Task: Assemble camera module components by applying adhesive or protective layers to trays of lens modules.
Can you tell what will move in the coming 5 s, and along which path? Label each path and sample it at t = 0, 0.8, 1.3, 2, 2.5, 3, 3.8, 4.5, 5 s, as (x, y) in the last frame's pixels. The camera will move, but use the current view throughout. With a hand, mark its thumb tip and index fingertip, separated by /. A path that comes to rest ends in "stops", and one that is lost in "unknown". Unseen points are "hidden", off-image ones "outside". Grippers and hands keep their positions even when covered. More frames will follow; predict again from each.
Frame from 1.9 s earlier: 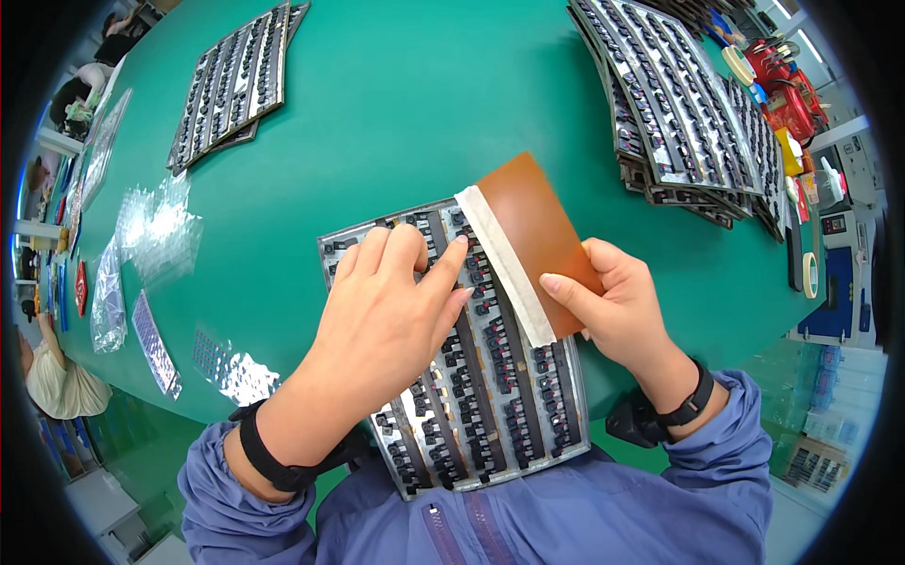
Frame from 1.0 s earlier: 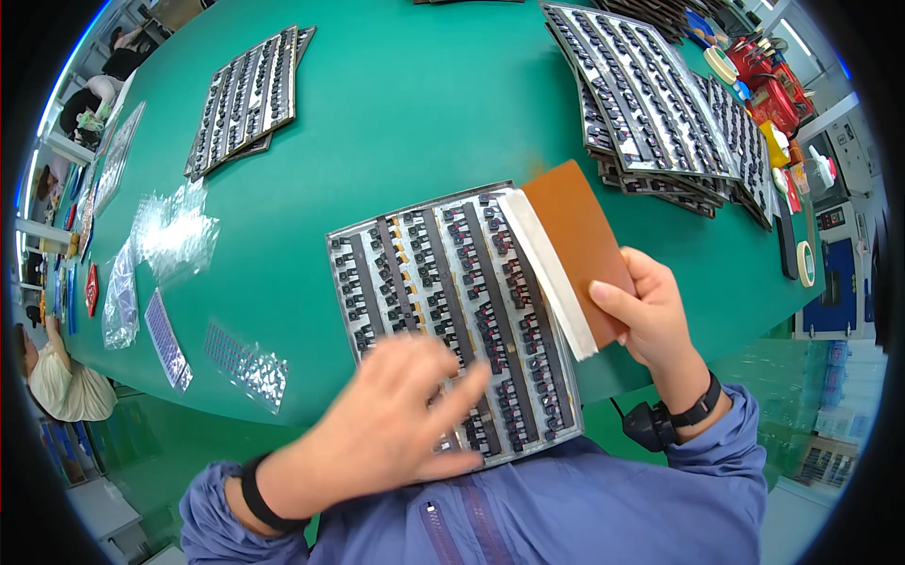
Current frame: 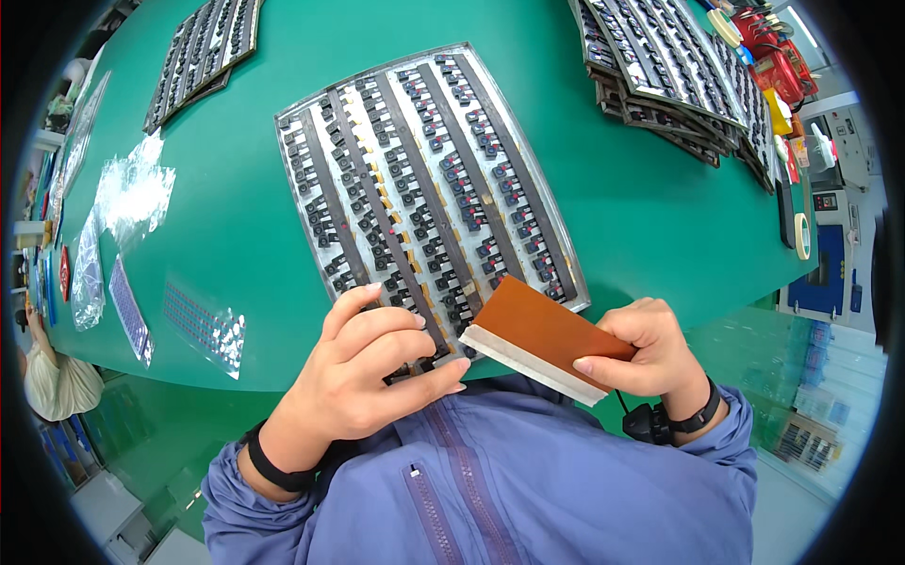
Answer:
brown card with white taped edge: (544, 338) (545, 328) (565, 265) (296, 322) (299, 325) (286, 329) (250, 382) (408, 291) (539, 310)
left hand: (443, 388)/(458, 374) (441, 370)/(457, 342) (294, 333)/(265, 297) (256, 345)/(220, 320) (262, 354)/(224, 332) (326, 381)/(246, 332) (220, 338)/(209, 301) (211, 337)/(199, 306) (415, 347)/(422, 338)
right hand: (578, 363)/(595, 360) (580, 355)/(587, 354) (578, 319)/(572, 275) (320, 357)/(345, 340) (326, 357)/(349, 342) (319, 359)/(338, 349) (310, 420)/(297, 403) (449, 352)/(453, 328) (562, 345)/(567, 328)

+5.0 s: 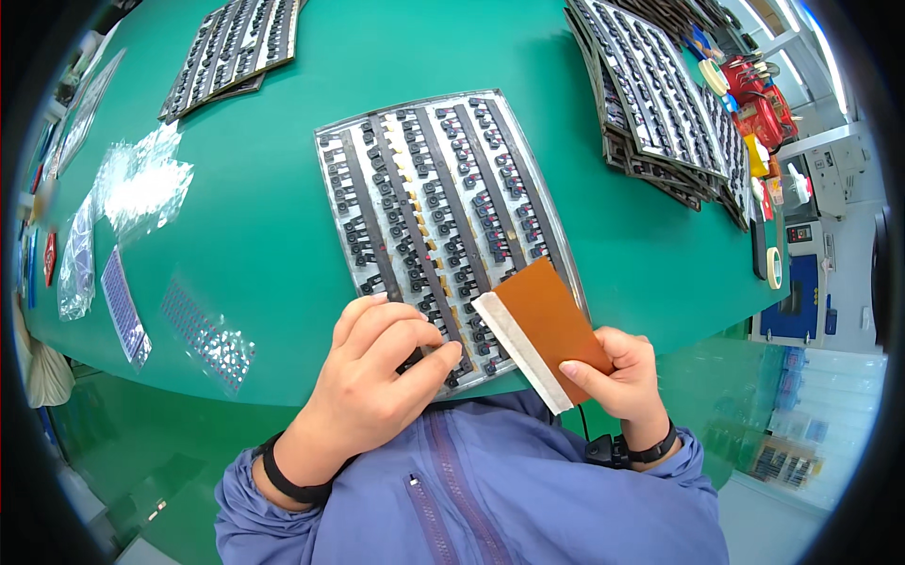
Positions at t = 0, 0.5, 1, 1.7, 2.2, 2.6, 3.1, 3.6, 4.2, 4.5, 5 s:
brown card with white taped edge: (543, 333) (536, 343) (538, 340) (611, 280) (270, 306) (277, 301) (276, 298) (278, 297) (278, 299) (271, 301) (268, 298)
clear film sheet with red-tabbed stickers: (208, 336) (208, 336) (208, 336) (208, 336) (253, 349) (252, 347) (245, 348) (241, 350) (232, 352) stops
left hand: (436, 364)/(447, 355) (448, 378)/(469, 355) (449, 375)/(474, 351) (296, 327)/(276, 269) (266, 370)/(229, 321) (270, 365)/(232, 320) (271, 365)/(234, 320) (268, 365)/(232, 319) (230, 326)/(213, 286) (263, 364)/(247, 326) (322, 425)/(311, 389)
right hand: (564, 364)/(567, 350) (561, 373)/(565, 365) (566, 371)/(568, 362) (629, 310)/(615, 282) (299, 354)/(319, 326) (300, 340)/(319, 318) (297, 340)/(311, 316) (298, 338)/(314, 317) (299, 335)/(326, 316) stops

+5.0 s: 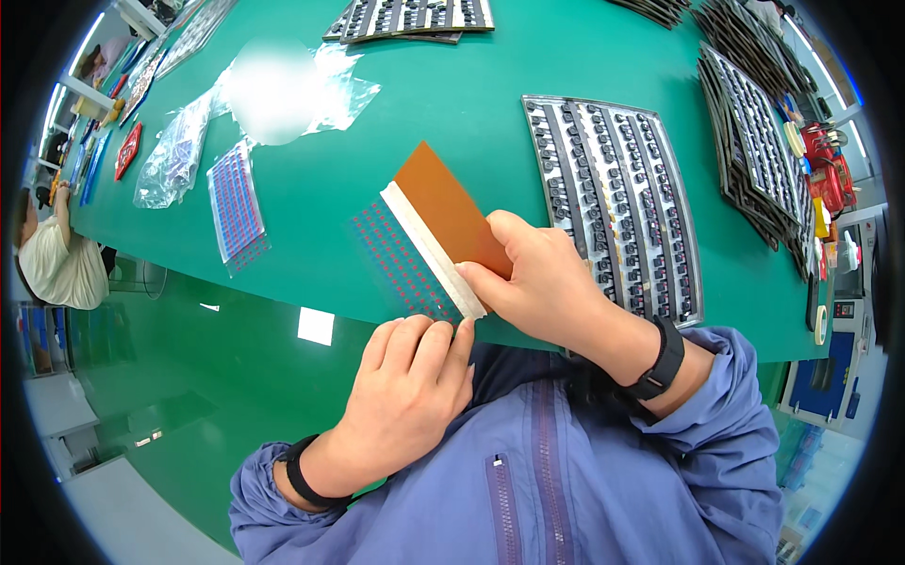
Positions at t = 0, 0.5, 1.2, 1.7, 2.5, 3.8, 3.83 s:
brown card with white taped edge: (447, 227) (403, 277) (518, 317) (709, 202) (660, 236) (643, 240) (644, 239)
metal tray of lens modules: (615, 218) (615, 218) (615, 218) (615, 218) (600, 265) (585, 270) (585, 270)
clear film sheet with red-tabbed stickers: (407, 261) (380, 300) (477, 277) (430, 228) stops
left hand: (456, 370)/(467, 327) (330, 263)/(307, 200) (445, 280)/(446, 236) (394, 208)/(394, 148) (580, 325)/(606, 302) (589, 348)/(617, 327) (590, 348)/(617, 327)
right hand: (469, 264)/(501, 254) (477, 310)/(500, 305) (581, 339)/(594, 326) (711, 231)/(708, 208) (666, 290)/(667, 269) (646, 288)/(656, 275) (647, 286)/(658, 275)

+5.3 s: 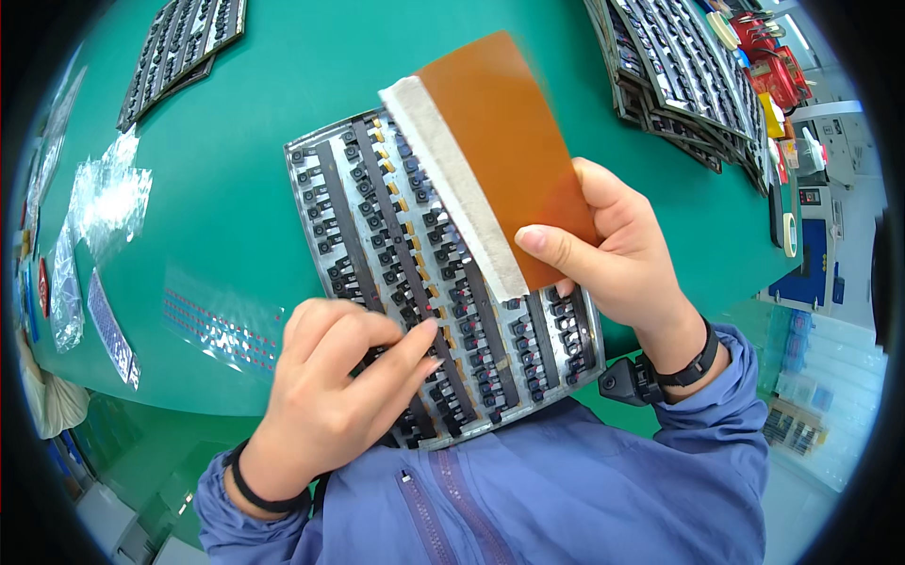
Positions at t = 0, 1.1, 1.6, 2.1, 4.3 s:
brown card with white taped edge: (493, 165) (447, 198) (452, 192) (464, 182) (463, 143)
left hand: (414, 367)/(425, 331) (412, 342)/(447, 296) (407, 324)/(440, 277) (397, 307)/(424, 258) (383, 261)/(406, 215)
right hand: (523, 231)/(515, 196) (487, 255)/(492, 235) (489, 251)/(494, 228) (494, 233)/(506, 220) (489, 185)/(499, 181)

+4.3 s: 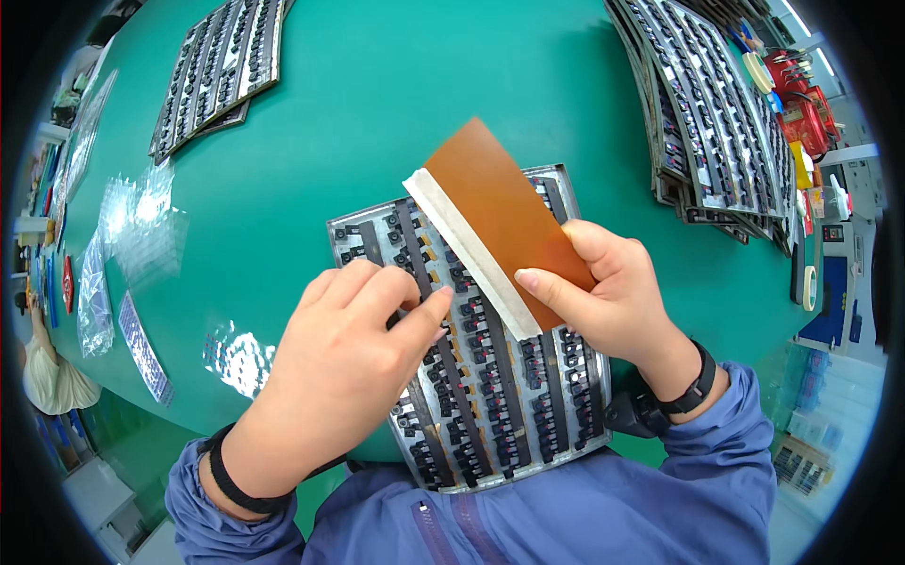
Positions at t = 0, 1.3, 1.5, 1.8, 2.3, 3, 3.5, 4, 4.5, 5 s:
brown card with white taped edge: (501, 227) (496, 221) (501, 222) (498, 212) (496, 207) (542, 191) (595, 307) (541, 407) stops
metal tray of lens modules: (477, 332) (477, 332) (477, 332) (477, 332) (477, 332) (477, 332) (459, 286) (476, 267) (476, 267) (476, 277)
left hand: (419, 337)/(443, 300) (421, 301)/(444, 256) (420, 295)/(442, 251) (416, 277)/(439, 231) (416, 265)/(433, 218) (438, 365)/(449, 286) (472, 450)/(464, 406) (471, 451)/(480, 444) (472, 452)/(482, 439) (470, 449)/(480, 435)
right hand: (522, 273)/(532, 267) (521, 266)/(539, 269) (521, 263)/(535, 262) (518, 258)/(529, 256) (514, 249)/(514, 244) (564, 212)/(543, 207) (615, 380)/(614, 343) (569, 441)/(578, 435) stops

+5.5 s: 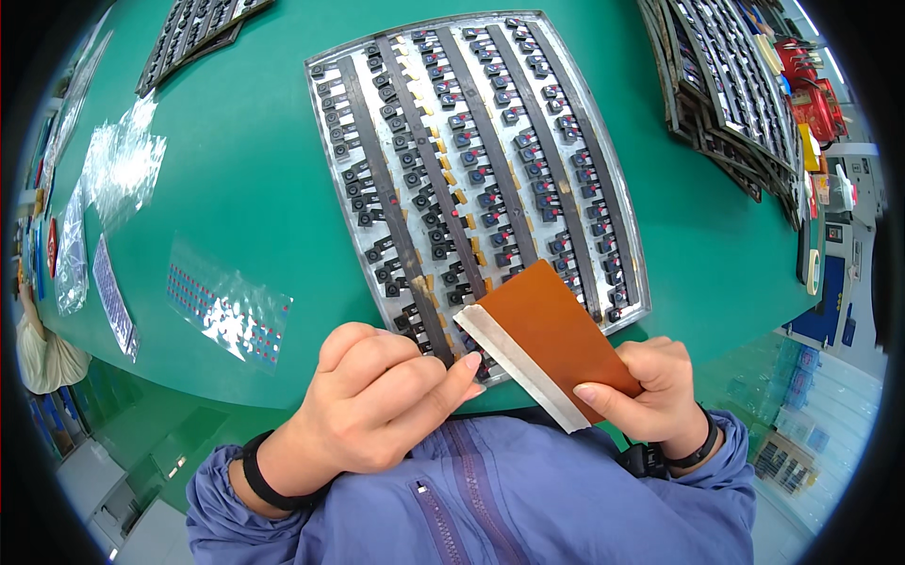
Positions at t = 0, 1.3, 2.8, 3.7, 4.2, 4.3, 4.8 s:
brown card with white taped edge: (547, 345) (551, 326) (269, 273) (274, 277) (273, 274) (274, 273) (262, 279)
clear film sheet with red-tabbed stickers: (228, 305) (228, 305) (273, 319) (268, 326) (261, 328) (259, 328) (250, 327)
left hand: (456, 394)/(466, 366) (446, 350)/(453, 313) (295, 358)/(211, 289) (295, 354)/(215, 289) (291, 351)/(206, 281) (284, 340)/(201, 267) (323, 388)/(244, 310)
right hand: (575, 391)/(587, 386) (581, 373)/(583, 354) (301, 322)/(336, 303) (304, 322)/(336, 308) (302, 316)/(338, 301) (302, 315)/(339, 303) (294, 315)/(332, 303)

